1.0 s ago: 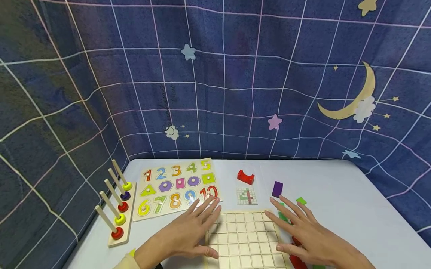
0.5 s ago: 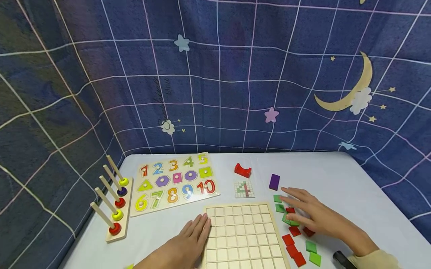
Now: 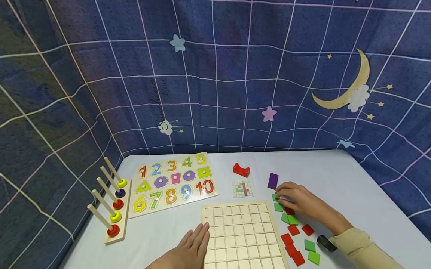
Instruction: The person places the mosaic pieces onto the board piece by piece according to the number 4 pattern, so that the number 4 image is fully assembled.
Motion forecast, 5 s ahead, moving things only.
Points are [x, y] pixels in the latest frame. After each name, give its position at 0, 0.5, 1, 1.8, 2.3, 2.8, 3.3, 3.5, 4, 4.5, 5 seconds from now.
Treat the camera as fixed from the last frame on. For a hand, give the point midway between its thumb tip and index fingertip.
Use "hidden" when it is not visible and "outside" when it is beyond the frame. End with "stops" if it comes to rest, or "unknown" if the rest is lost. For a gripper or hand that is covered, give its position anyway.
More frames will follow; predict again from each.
green square mosaic tile: [275, 197] [277, 198] [267, 199] [244, 206] stops
green square mosaic tile: [278, 207] [278, 207] hidden hidden hidden hidden hidden hidden [279, 210] [277, 208] [259, 206]
right hand: [273, 199] [271, 199] [261, 200] [241, 208] [242, 208] [243, 209] [257, 205] [262, 205] [273, 210] [271, 208] [253, 206]

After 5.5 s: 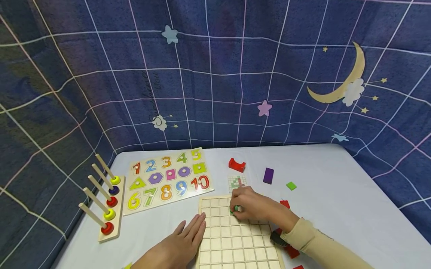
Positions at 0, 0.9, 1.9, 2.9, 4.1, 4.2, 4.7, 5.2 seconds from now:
light green square mosaic tile: [292, 185] [292, 185] [292, 185] [292, 186] [291, 186] [290, 186] [268, 193] [235, 213]
left hand: [201, 245] [202, 232] unknown
right hand: [230, 211] [230, 212] [252, 198] [285, 188] [282, 186] [282, 187] [261, 196] [231, 215]

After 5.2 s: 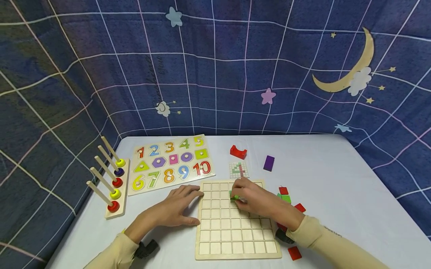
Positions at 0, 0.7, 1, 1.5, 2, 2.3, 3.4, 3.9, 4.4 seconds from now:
light green square mosaic tile: [235, 198] [224, 204] stops
light green square mosaic tile: [286, 199] [286, 199] [286, 199] [286, 199] hidden hidden [290, 199] [291, 201] [277, 201]
right hand: [230, 200] [221, 206] [222, 206] [228, 205] [252, 199] [265, 198] [279, 203] [283, 204] [271, 203]

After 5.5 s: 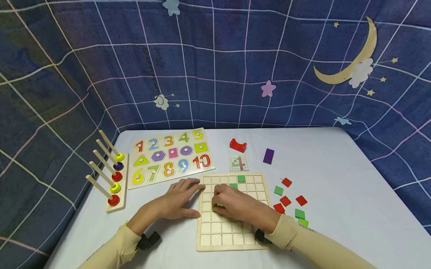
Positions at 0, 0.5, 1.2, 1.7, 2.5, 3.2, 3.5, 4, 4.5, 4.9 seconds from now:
green square mosaic tile: [279, 191] [279, 191] [279, 191] [279, 190] [280, 190] [247, 202] [233, 207] [219, 212] stops
right hand: [211, 208] [213, 208] [234, 201] [268, 193] [271, 192] [242, 203] [229, 208] [214, 213] [213, 216] [217, 216]

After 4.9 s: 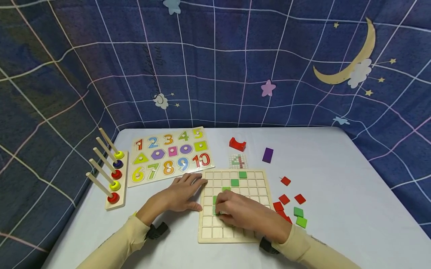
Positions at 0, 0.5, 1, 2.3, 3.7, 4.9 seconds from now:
light green square mosaic tile: [301, 222] hidden hidden [290, 217] [226, 209] [227, 209]
right hand: [217, 214] [240, 210] [272, 212] [280, 222] [222, 211] [232, 210]

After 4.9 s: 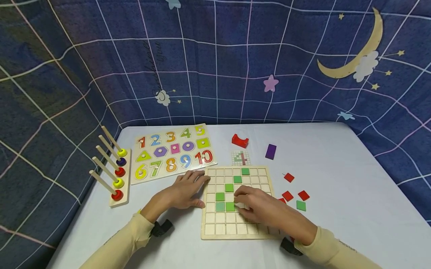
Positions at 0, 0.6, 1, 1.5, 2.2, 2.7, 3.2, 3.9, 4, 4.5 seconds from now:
green square mosaic tile: [301, 205] [301, 205] [301, 205] [304, 205] [281, 207] [254, 207] [241, 207] stops
right hand: [234, 207] [271, 203] [293, 209] [294, 211] [275, 211] [251, 209] [237, 209] [237, 210] [238, 211] [255, 197]

